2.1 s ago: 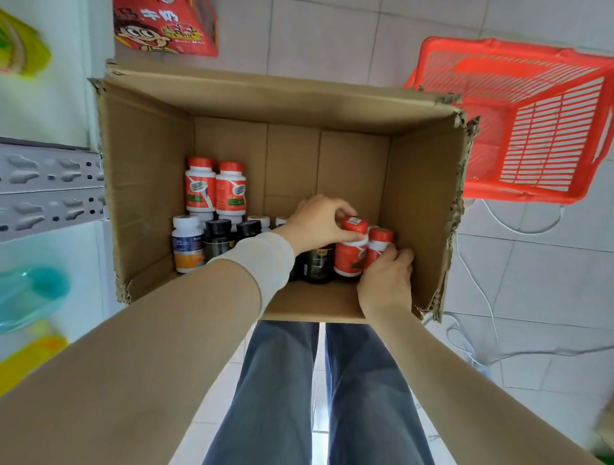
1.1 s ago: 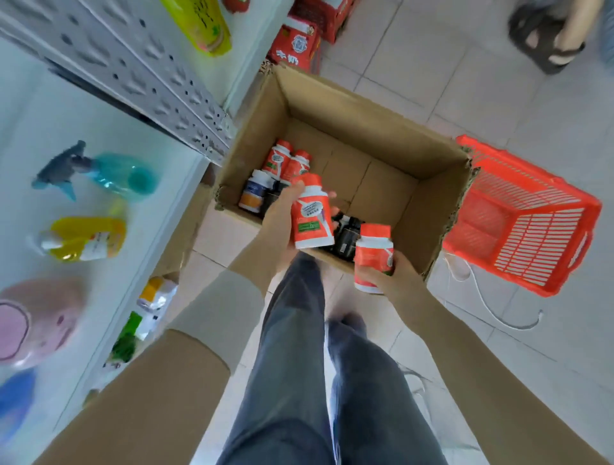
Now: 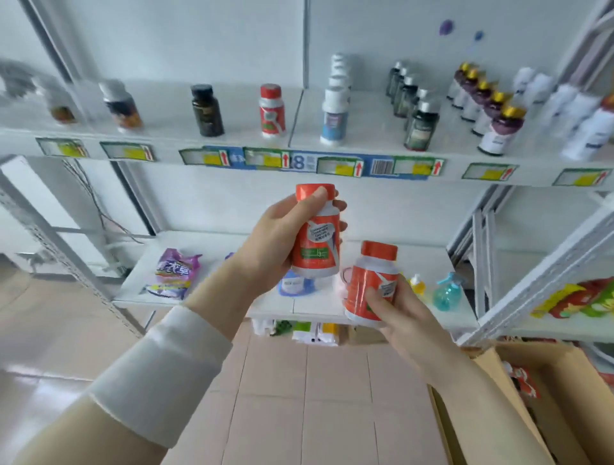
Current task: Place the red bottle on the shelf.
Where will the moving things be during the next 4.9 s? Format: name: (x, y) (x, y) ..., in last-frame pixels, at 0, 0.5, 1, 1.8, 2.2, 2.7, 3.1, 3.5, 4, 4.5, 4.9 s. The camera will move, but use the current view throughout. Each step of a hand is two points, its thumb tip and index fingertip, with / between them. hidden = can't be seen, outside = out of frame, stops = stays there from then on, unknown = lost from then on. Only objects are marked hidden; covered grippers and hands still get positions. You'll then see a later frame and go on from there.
red bottle with red cap: (316, 230) (207, 80) (244, 6) (280, 57) (283, 62) (283, 62) stops
red bottle with red cap: (371, 284) (282, 124) (286, 16) (286, 72) (287, 79) stops
left hand: (330, 191)/(339, 198) (233, 50)/(246, 56) outside/(263, 1) (292, 57)/(292, 55) (294, 64)/(295, 61) (294, 66)/(296, 58) (294, 15)/(295, 7) (329, 31)/(332, 12) (411, 121)/(422, 103) (486, 308)/(491, 300) (519, 361)/(525, 354)
right hand: (367, 295)/(354, 263) (266, 135)/(285, 123) (277, 24)/(281, 21) (279, 85)/(281, 66) (282, 92)/(283, 73) (283, 92)/(283, 80) (299, 41)/(313, 28) (354, 45)/(367, 31) (462, 146)/(477, 129) (511, 353)/(527, 342) (543, 406)/(553, 405)

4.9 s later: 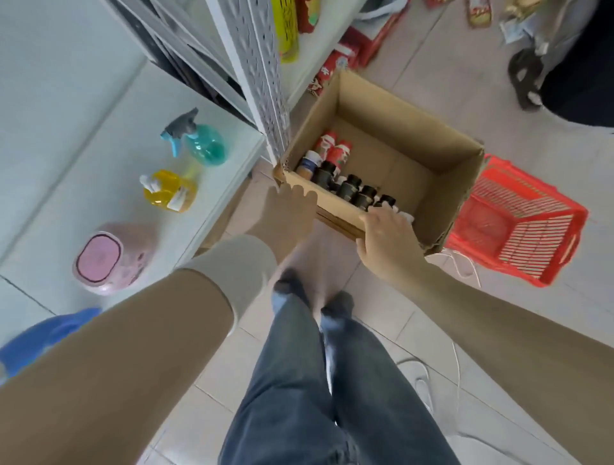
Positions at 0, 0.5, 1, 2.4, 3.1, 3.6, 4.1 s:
red bottle with red cap: (325, 145) (325, 145) hidden (312, 241) outside hidden hidden
red bottle with red cap: (339, 154) (339, 154) (342, 154) (377, 235) outside hidden hidden
left hand: (307, 211)/(307, 188) (329, 147)/(329, 136) (335, 133)/(332, 133) (311, 214)/(304, 214) outside unknown
right hand: (356, 235)/(362, 214) (369, 168)/(376, 161) (333, 155)/(346, 163) (359, 246)/(372, 227) outside unknown

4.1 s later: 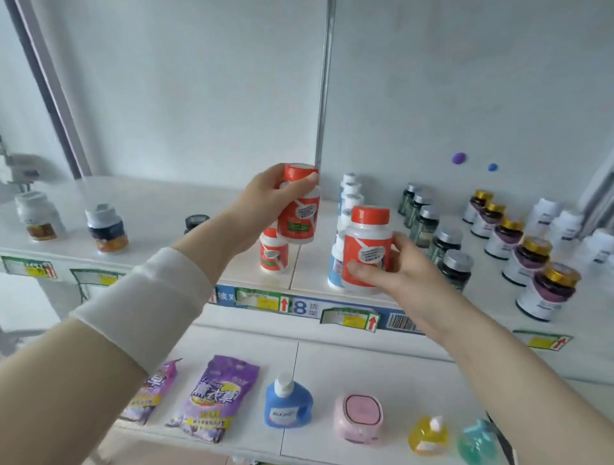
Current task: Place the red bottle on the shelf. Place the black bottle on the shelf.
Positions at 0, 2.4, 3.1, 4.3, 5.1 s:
red bottle with red cap: (367, 248) (285, 219) stops
left hand: (313, 175)/(313, 175) (328, 165)/(326, 150) (468, 361)/(478, 331) outside outside
right hand: (343, 267)/(357, 234) (346, 184)/(356, 167) (543, 419)/(562, 399) outside outside

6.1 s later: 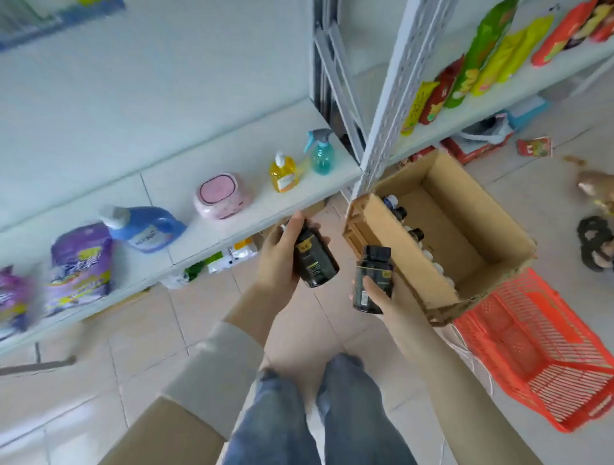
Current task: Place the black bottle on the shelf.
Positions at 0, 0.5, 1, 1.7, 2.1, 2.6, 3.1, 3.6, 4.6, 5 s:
black bottle with gold label: (311, 255) outside hidden outside outside outside outside outside outside hidden
black bottle with gold label: (373, 279) outside hidden hidden outside outside outside outside outside hidden
left hand: (301, 211)/(310, 223) outside unknown
right hand: (355, 271)/(366, 261) outside unknown

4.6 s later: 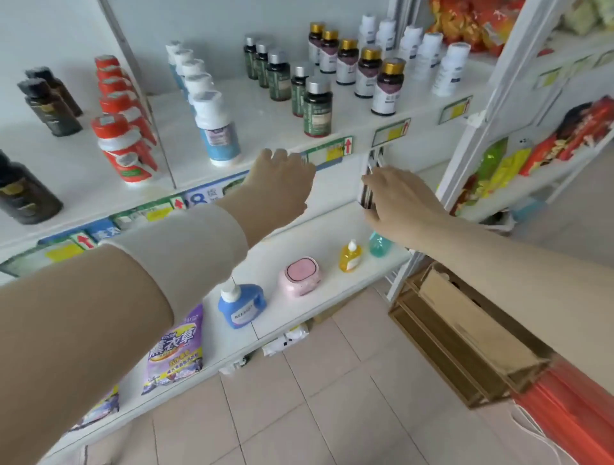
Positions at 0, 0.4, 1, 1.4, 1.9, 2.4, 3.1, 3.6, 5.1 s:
black bottle with gold label: hidden hidden (454, 293) (454, 293) (454, 293) (463, 289) (489, 295) (437, 337) outside
black bottle with gold label: hidden hidden (472, 308) (472, 308) (467, 313) (484, 316) (539, 331) (488, 345) (13, 76)
left hand: (305, 198)/(301, 166) (410, 284)/(410, 267) (495, 302)/(493, 296) (479, 283)/(473, 278) (463, 294)/(453, 286) (471, 291)/(466, 284) (479, 280)/(483, 280) (422, 313)/(431, 313) outside
right hand: (365, 202)/(365, 174) (474, 305)/(477, 282) (541, 339)/(539, 329) (503, 298)/(507, 300) (460, 309)/(471, 325) (478, 314)/(485, 324) (527, 334)/(522, 329) (493, 349)/(464, 334) (10, 102)/outside

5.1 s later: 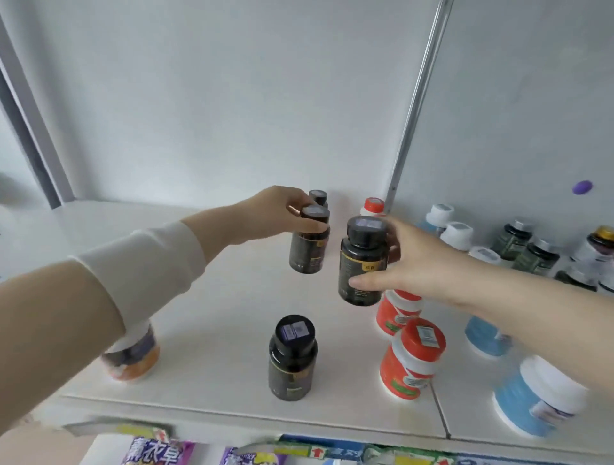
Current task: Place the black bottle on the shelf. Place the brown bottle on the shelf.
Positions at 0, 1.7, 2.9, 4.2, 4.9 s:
black bottle with gold label: (310, 240) (353, 319) hidden hidden hidden
black bottle with gold label: (364, 261) (331, 345) hidden hidden hidden
left hand: (324, 225)/(322, 215) (565, 284)/(550, 239) outside outside outside
right hand: (343, 280)/(343, 239) outside outside outside outside

